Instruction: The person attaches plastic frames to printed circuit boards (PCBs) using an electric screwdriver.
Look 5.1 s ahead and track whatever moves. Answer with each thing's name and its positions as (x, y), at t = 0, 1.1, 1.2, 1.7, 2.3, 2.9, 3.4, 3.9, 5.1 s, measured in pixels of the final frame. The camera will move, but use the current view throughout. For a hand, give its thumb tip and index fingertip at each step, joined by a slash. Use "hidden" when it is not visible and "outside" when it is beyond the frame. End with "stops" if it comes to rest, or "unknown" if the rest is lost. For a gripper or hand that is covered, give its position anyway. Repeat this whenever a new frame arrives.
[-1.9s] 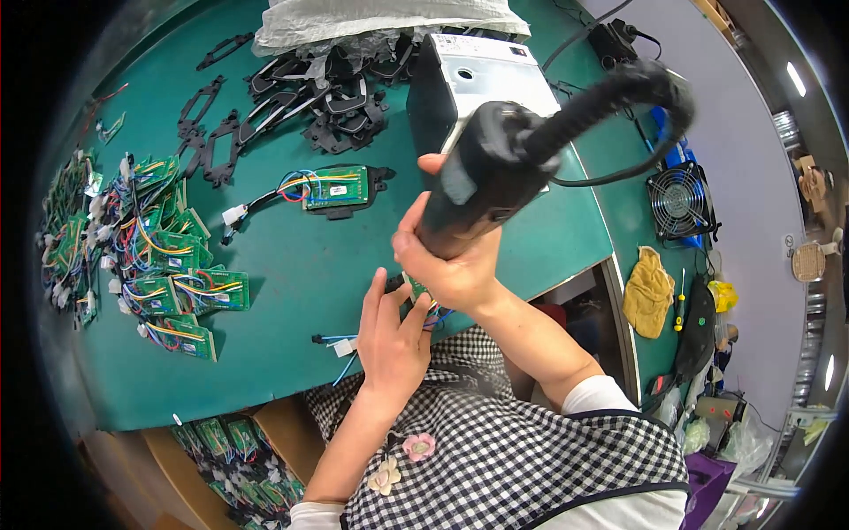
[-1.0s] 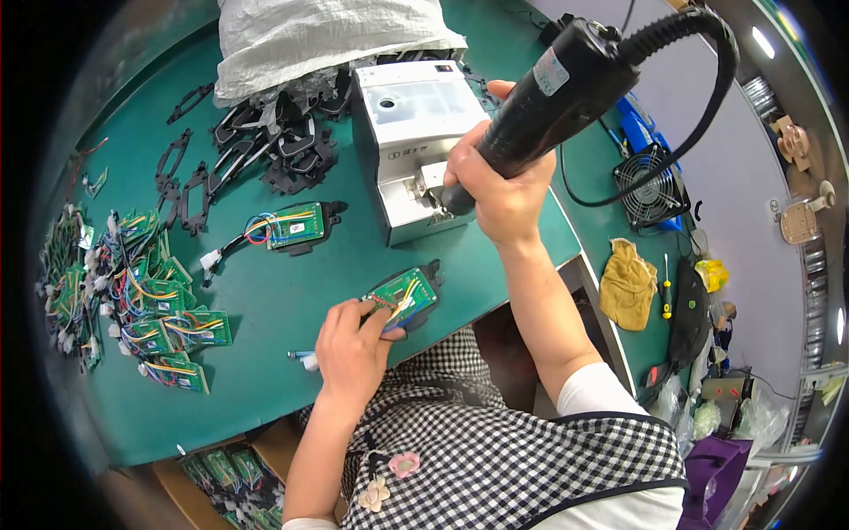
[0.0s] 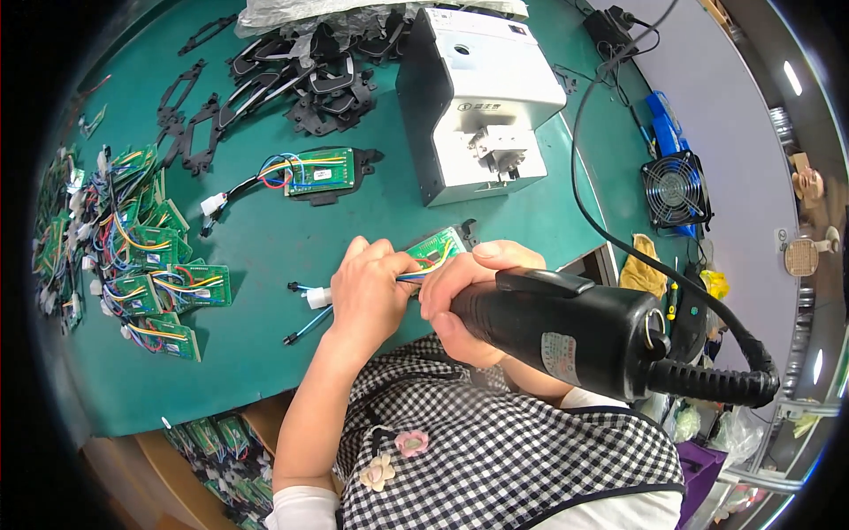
black electric screwdriver: (550, 325) (556, 309) (540, 322) (654, 289) (592, 269) (576, 250) (543, 278) (541, 259) (582, 293)
green wired circuit board with black frame: (435, 254) (439, 253) (438, 253) (416, 242) (332, 159) (319, 162) stops
left hand: (411, 279)/(410, 273) (414, 280)/(412, 274) (414, 279)/(413, 274) (377, 255)/(376, 245) (290, 160)/(308, 126) (264, 26)/(286, 14) (378, 280)/(388, 251) (387, 286)/(393, 257) (364, 260)/(363, 248)
right hand: (434, 315)/(491, 235) (437, 307)/(490, 220) (422, 315)/(439, 253) (568, 318)/(626, 207) (522, 269)/(568, 220) (512, 259)/(546, 219) (494, 271)/(551, 230) (486, 257)/(551, 220) (512, 273)/(581, 236)

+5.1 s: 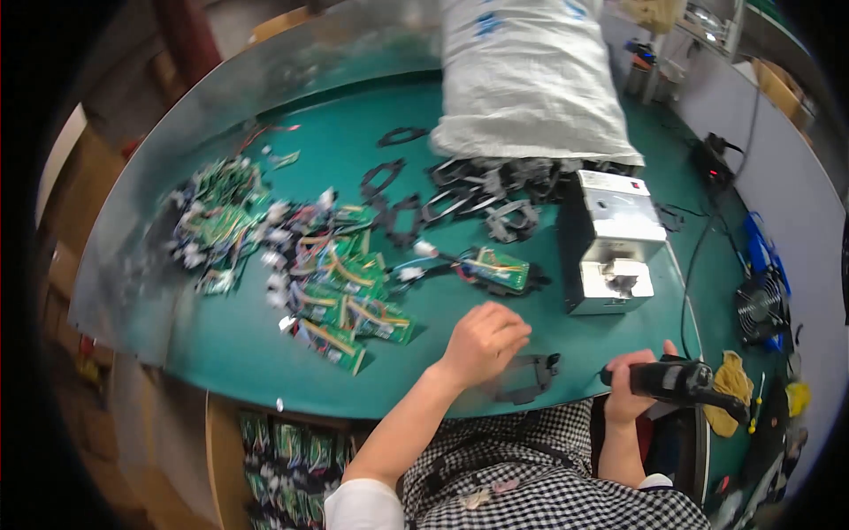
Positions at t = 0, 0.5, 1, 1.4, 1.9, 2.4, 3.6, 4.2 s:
black electric screwdriver: (663, 380) (673, 381) (733, 310) (711, 273) (669, 316) (634, 313) (555, 301) (700, 234)
black plastic frame: (521, 378) (517, 378) (517, 378) (517, 378) (523, 378) (525, 380) (521, 390) (551, 365)
green wired circuit board: hidden hidden (336, 259) (442, 328) (513, 379) (518, 380) (512, 388) (541, 363)
left hand: (516, 343)/(520, 333) (370, 345)/(381, 316) (369, 288)/(336, 234) (455, 361)/(423, 301) (503, 403)/(504, 363) (510, 406)/(505, 366) (504, 405)/(503, 366) (521, 387)/(518, 345)
right hand: (616, 365)/(666, 338) (630, 366)/(678, 338) (691, 287)/(729, 257) (646, 280)/(672, 221) (617, 325)/(654, 268) (561, 332)/(603, 275) (530, 358)/(515, 299) (645, 252)/(676, 209)

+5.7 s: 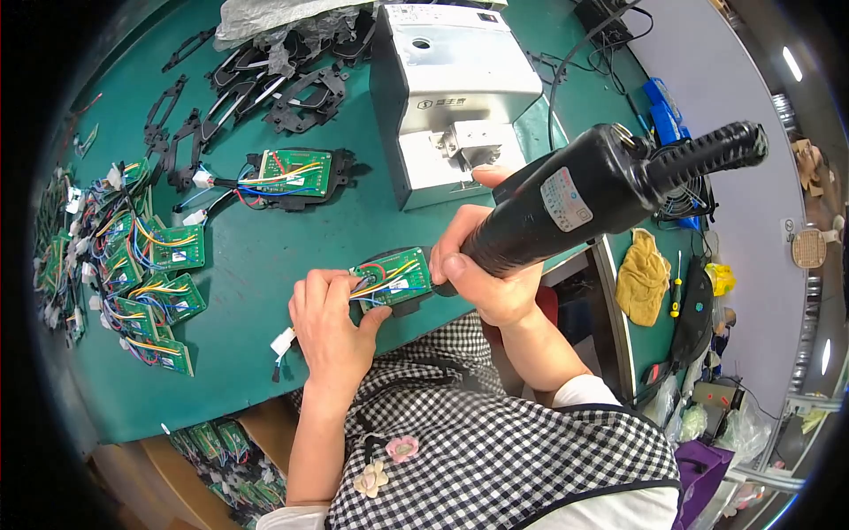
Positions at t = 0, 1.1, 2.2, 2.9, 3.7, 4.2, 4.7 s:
black electric screwdriver: (550, 208) (643, 113) (475, 171) (415, 153) (606, 79) (536, 229) (421, 243)
black plastic frame: (398, 282) (424, 280) (417, 301) (423, 302) (420, 264) (396, 273) (412, 263)
green wired circuit board: (391, 277) (418, 275) (406, 290) (405, 296) (412, 260) (391, 263) (404, 258)
left hand: (377, 315)/(356, 287) (394, 312)/(380, 278) (401, 312)/(391, 289) (401, 310)/(390, 288) (392, 297)/(372, 241) (399, 294)/(376, 231) (399, 283)/(382, 250)
right hand: (445, 260)/(480, 164) (537, 112)/(605, 53) (371, 250)/(377, 166) (356, 249)/(353, 161) (511, 105)/(566, 44) (420, 266)/(478, 164) (380, 280)/(397, 216)

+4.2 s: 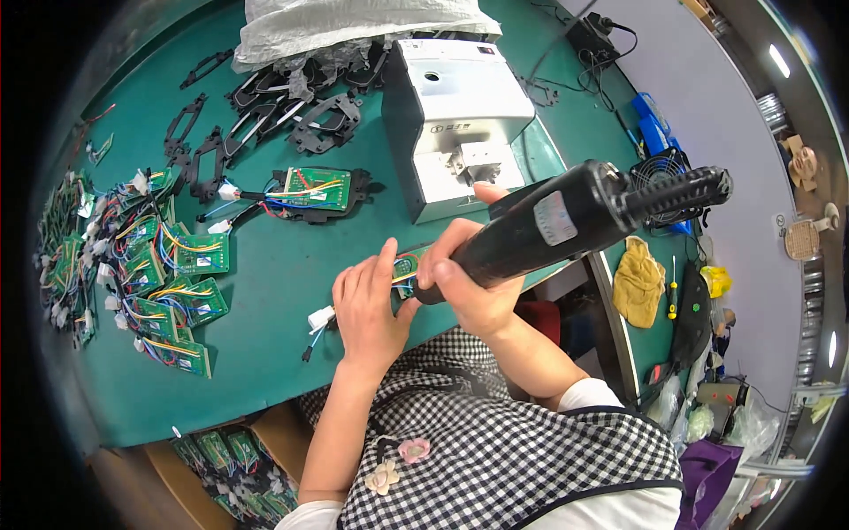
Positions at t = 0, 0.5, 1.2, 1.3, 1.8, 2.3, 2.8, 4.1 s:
black electric screwdriver: (533, 231) (434, 250) (387, 225) (393, 225) (396, 227) (411, 218) (419, 221) (491, 193)
black plastic frame: (409, 281) (420, 273) (434, 263) (435, 263) (439, 263) (432, 259) (437, 257) hidden
green wired circuit board: (405, 272) (411, 268) (419, 263) (421, 264) (425, 264) (418, 261) (423, 259) hidden
left hand: (411, 302)/(391, 241) (411, 291)/(396, 260) (387, 286)/(371, 272) (389, 287)/(374, 273) (394, 287)/(379, 272) (387, 281)/(377, 270) (394, 286)/(381, 280) (415, 289)/(406, 237)
right hand: (436, 264)/(483, 178) (399, 282)/(413, 226) (382, 283)/(389, 202) (385, 282)/(401, 197) (385, 278)/(406, 195) (386, 270)/(410, 192) (389, 270)/(412, 197) (410, 268)/(417, 233)

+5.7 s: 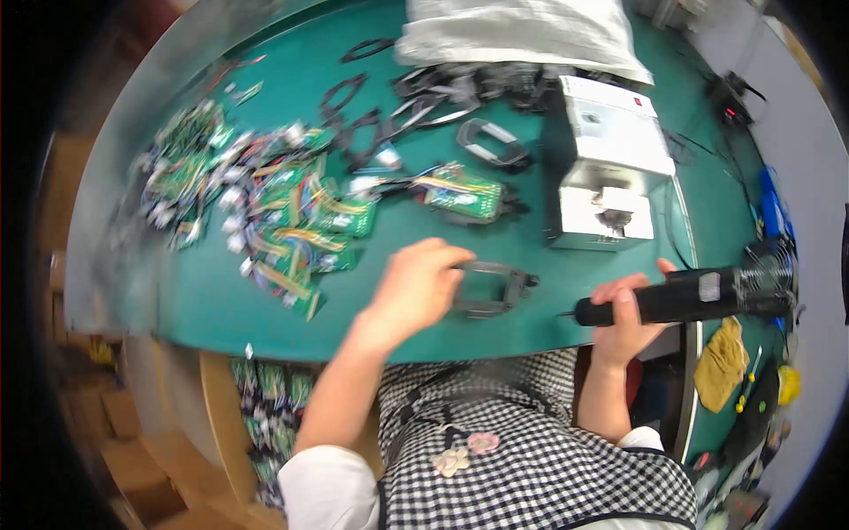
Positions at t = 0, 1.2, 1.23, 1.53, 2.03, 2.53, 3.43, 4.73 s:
black electric screwdriver: (670, 298) (739, 231) (739, 233) (719, 171) (677, 253) (638, 237) (728, 190) (744, 189)
black plastic frame: (488, 288) (502, 290) (502, 290) (502, 290) (507, 288) (511, 289) (531, 289) (534, 288)
green wired circuit board: hidden (409, 253) (432, 260) (441, 276) (496, 288) (502, 291) (520, 288) (524, 285)
left hand: (453, 268)/(464, 247) (388, 262)/(380, 196) (412, 286)/(411, 215) (438, 309)/(433, 247) (486, 313)/(493, 270) (494, 316)/(499, 275) (506, 311)/(511, 265) (503, 312)/(503, 267)
right hand: (623, 290)/(661, 259) (683, 212)/(735, 176) (676, 215)/(727, 171) (647, 198)/(677, 128) (602, 249)/(652, 191) (549, 248)/(599, 187) (657, 198)/(699, 150) (676, 182)/(716, 143)

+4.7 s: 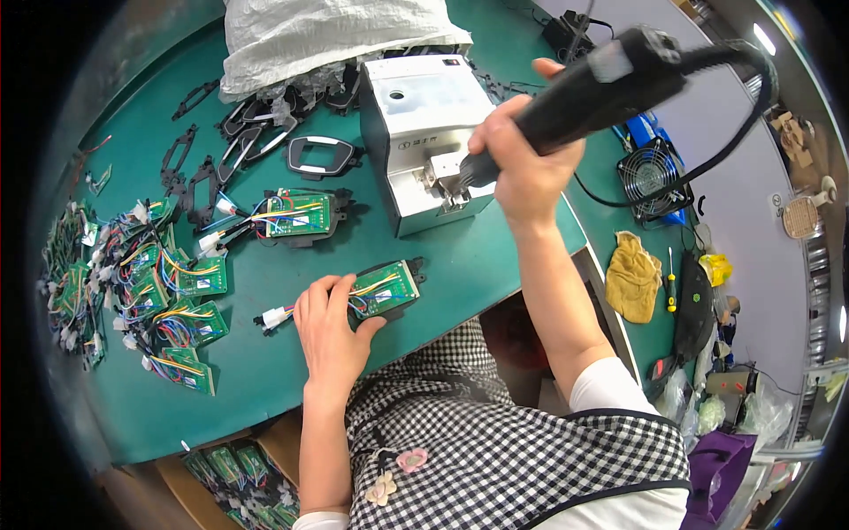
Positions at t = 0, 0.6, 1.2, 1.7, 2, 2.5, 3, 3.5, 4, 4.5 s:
black electric screwdriver: (581, 103) (408, 176) (321, 211) (534, 87) (507, 235) (443, 250) (390, 240) (572, 254) (562, 297) (556, 299)
black plastic frame: (389, 289) (378, 311) (380, 299) (383, 289) (377, 288) (358, 288) (375, 280) (394, 272) (426, 292) (426, 292)
green wired circuit board: (382, 289) (367, 305) (371, 296) (375, 287) (370, 286) (353, 283) (371, 277) (389, 272) (427, 289) (427, 289)
left hand: (374, 323)/(354, 279) (381, 326)/(364, 300) (386, 322)/(369, 298) (362, 314)/(357, 297) (365, 305)/(362, 289) (364, 303)/(366, 291) (358, 309)/(358, 306) (384, 325)/(381, 322) (358, 335)/(367, 336) (375, 343)/(381, 347)
right hand: (491, 124)/(535, 67) (333, 247)/(355, 154) (311, 286)/(293, 221) (458, 136)/(491, 74) (412, 267)/(459, 165) (353, 293)/(375, 208) (343, 319)/(329, 249) (479, 293)/(513, 196) (492, 326)/(518, 235) (492, 324)/(522, 242)

